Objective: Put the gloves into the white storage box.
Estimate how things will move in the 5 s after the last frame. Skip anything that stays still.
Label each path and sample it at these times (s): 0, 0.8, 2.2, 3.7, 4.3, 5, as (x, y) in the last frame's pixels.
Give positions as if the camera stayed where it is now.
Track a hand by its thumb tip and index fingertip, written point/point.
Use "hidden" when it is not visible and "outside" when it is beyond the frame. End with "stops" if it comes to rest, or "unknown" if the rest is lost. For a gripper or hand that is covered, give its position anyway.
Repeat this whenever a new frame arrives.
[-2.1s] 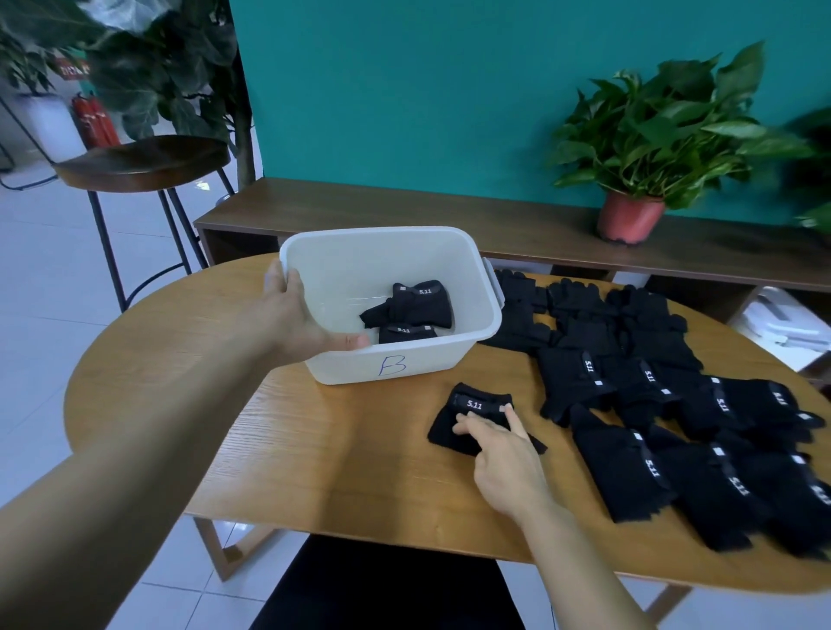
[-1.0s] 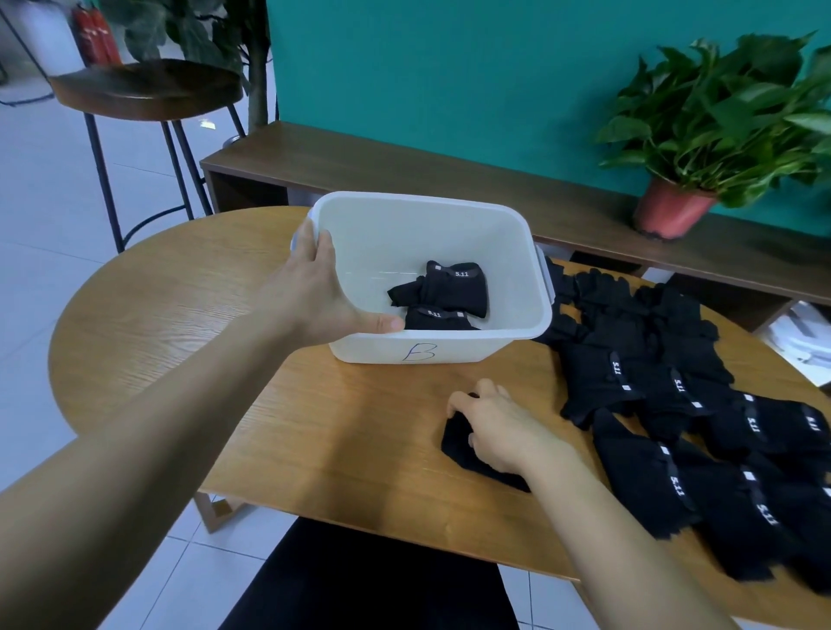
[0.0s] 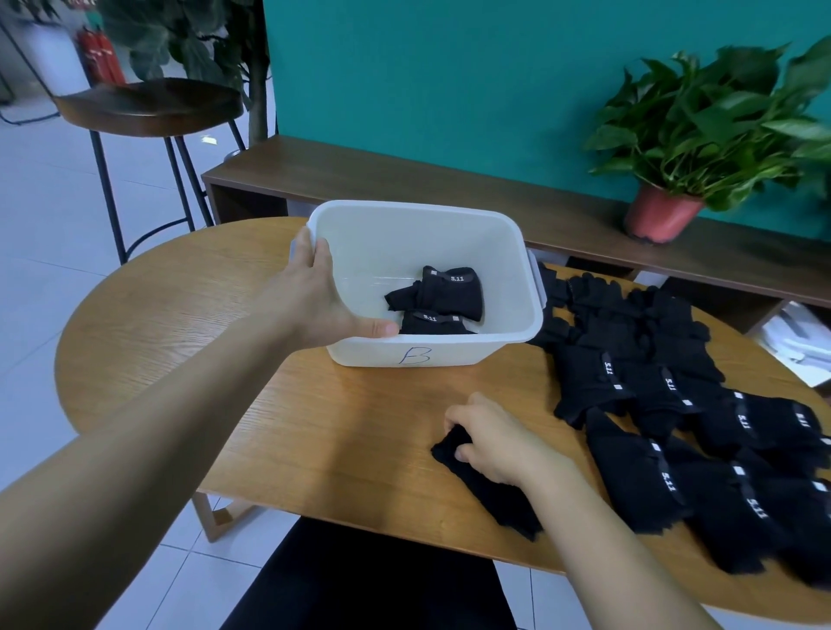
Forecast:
white storage box marked B: (423, 286) (430, 277) (431, 277) (450, 292) stops
folded black 5.11 gloves: (487, 478) (464, 302) (448, 332) (477, 322) stops
folded black 5.11 gloves: (588, 382) (588, 382) (588, 382) (589, 374) (523, 403) (491, 429)
left hand: (396, 331)/(329, 229) (392, 330)/(335, 227) (395, 334)/(339, 221) (429, 333)/(352, 235) stops
right hand: (454, 446)/(445, 436) (447, 279)/(429, 271) (466, 333)/(434, 313) (548, 383)/(572, 359) (525, 418)/(507, 398) (486, 426)/(482, 390)

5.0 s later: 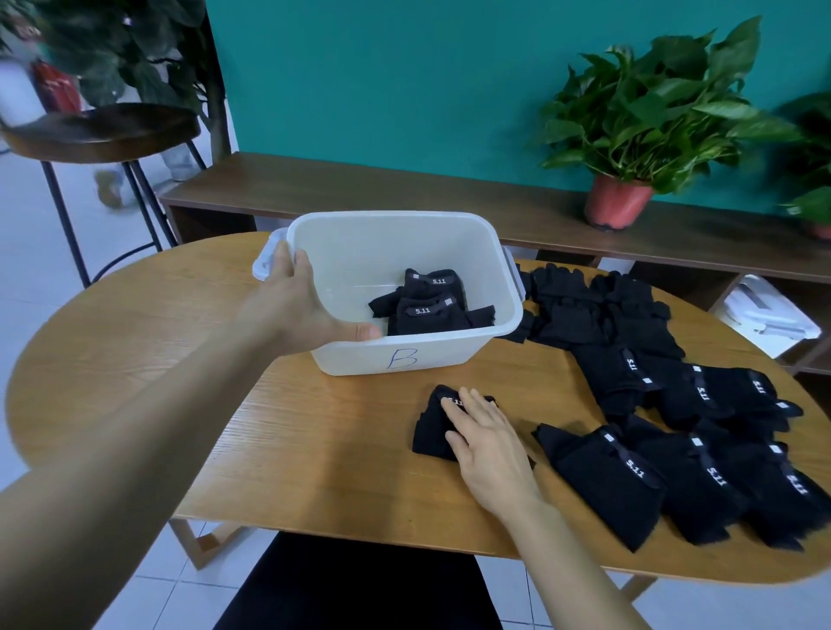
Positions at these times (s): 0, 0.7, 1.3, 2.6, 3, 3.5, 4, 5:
white storage box marked B: (403, 294) (407, 287) (409, 287) (418, 292) (419, 288) (417, 287) (413, 286) (406, 294)
folded black 5.11 gloves: (454, 425) (441, 444) (468, 479) (430, 277) (426, 285) (417, 276) (418, 284) (393, 293)
left hand: (382, 334)/(305, 242) (376, 336)/(302, 239) (379, 336)/(303, 241) (371, 325)/(313, 227) (370, 319)/(316, 228) (373, 323)/(317, 229) stops
right hand: (450, 423)/(445, 387) (428, 442)/(404, 420) (430, 441)/(415, 431) (428, 287)/(410, 283) (419, 297)/(406, 291) (451, 292)/(412, 269) (450, 296)/(420, 267) (486, 288)/(493, 255)

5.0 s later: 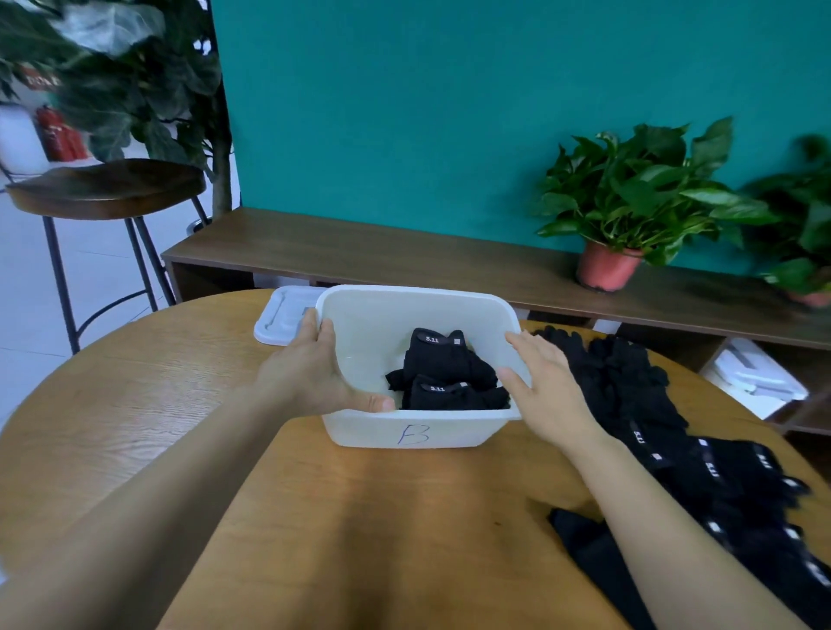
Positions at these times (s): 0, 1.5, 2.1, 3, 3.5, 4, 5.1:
white storage box marked B: (418, 368) (370, 381) stops
folded black 5.11 gloves: (608, 559) (608, 559) (608, 559) (608, 576) (521, 552) (475, 529) (480, 529)
folded black 5.11 gloves: (708, 552) (708, 552) (708, 552) (711, 582) (608, 557) (528, 492) (518, 479)
left hand: (396, 409)/(332, 309) (337, 378)/(290, 304) (455, 423)/(438, 343) (611, 549)/(631, 511) (520, 540)/(538, 498) (475, 532)/(471, 479) (458, 528)/(447, 519)
right hand: (502, 367)/(506, 332) (452, 353)/(462, 342) (490, 378)/(503, 351) (637, 542)/(648, 531) (541, 528)/(553, 516) (486, 505)/(480, 463) (511, 548)/(528, 516)

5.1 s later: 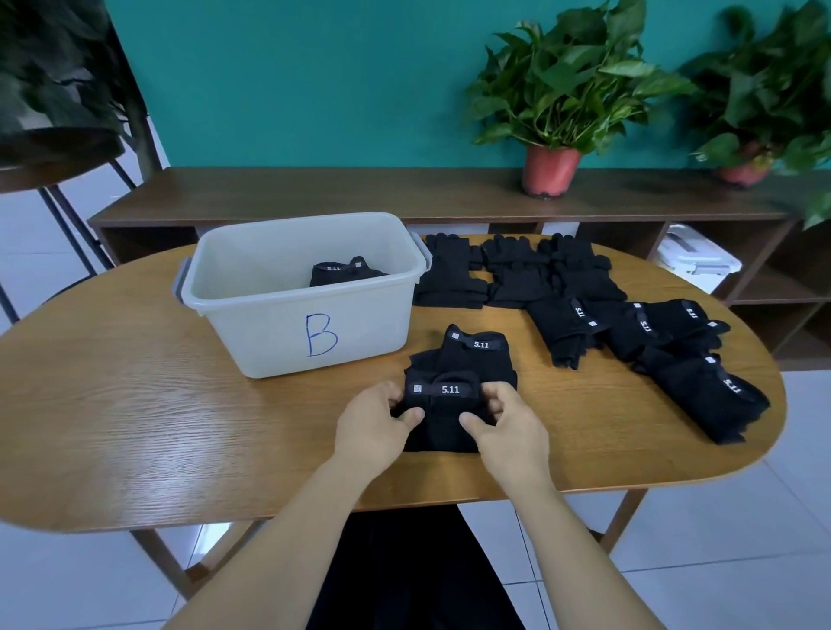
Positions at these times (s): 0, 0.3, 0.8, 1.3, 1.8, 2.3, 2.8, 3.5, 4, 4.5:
folded black 5.11 gloves: (441, 410) (444, 410) (368, 212) (344, 256) (352, 273) (360, 275) (364, 275) stops
folded black 5.11 gloves: (475, 359) (475, 359) (475, 359) (475, 359) (475, 359) (475, 359) (475, 359) (475, 359) (452, 385) (391, 412)
left hand: (416, 406)/(407, 402) (417, 405)/(410, 399) (350, 210)/(340, 219) (324, 273)/(309, 273) (330, 301)/(325, 296) (340, 286)/(340, 255) (342, 291)/(351, 256) (452, 317)/(467, 302) (427, 384)/(436, 370) (365, 427)/(366, 401)
right hand: (464, 411)/(478, 384) (463, 414)/(473, 388) (407, 230)/(408, 207) (375, 263)/(372, 245) (377, 277)/(369, 255) (387, 279)/(373, 267) (390, 275)/(379, 258) (480, 326)/(474, 304) (476, 390)/(459, 359) (413, 411)/(414, 374)

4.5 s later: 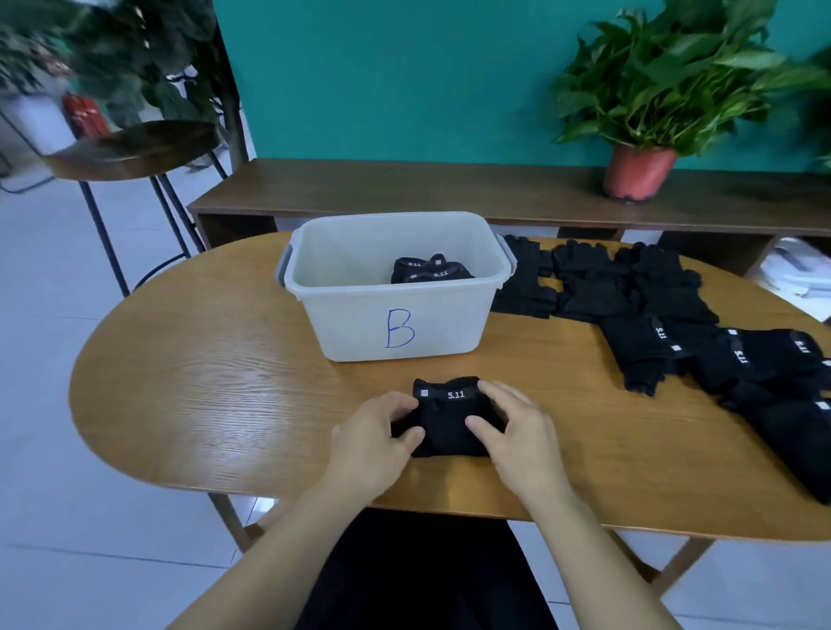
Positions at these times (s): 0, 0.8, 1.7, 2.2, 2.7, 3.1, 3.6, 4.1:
folded black 5.11 gloves: (448, 417) (455, 415) (436, 250) (427, 210) (431, 247) (433, 261) stops
left hand: (423, 429)/(426, 404) (423, 429)/(434, 398) (399, 258)/(410, 216) (396, 214)/(405, 183) (404, 261)/(413, 234) (410, 270)/(419, 249) (403, 259)/(430, 238) (423, 228)/(429, 197)
right hand: (472, 420)/(476, 381) (483, 414)/(480, 391) (466, 254)/(470, 222) (451, 206)/(465, 182) (458, 237)/(448, 225) (464, 247)/(457, 250) (465, 249)/(452, 249) (476, 231)/(470, 205)

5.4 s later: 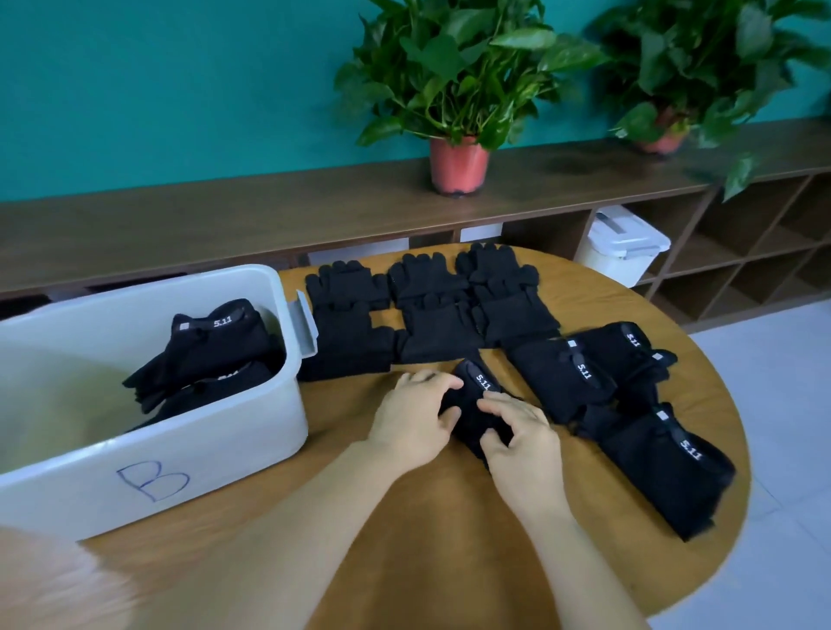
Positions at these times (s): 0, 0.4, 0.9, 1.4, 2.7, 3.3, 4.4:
folded black 5.11 gloves: (475, 405) (412, 473) (324, 546) (329, 542) (168, 329) (216, 379) (212, 380)
left hand: (454, 403)/(459, 375) (376, 494)/(389, 467) (263, 564)/(255, 548) (278, 563)/(265, 527) (85, 333)/(62, 311) (155, 407)/(146, 375) (162, 403)/(184, 349)
right hand: (492, 430)/(478, 398) (446, 491)/(409, 474) (364, 517)/(352, 494) (355, 557)/(357, 509) (196, 331)/(207, 295) (239, 369)/(235, 352) (238, 377)/(209, 349)

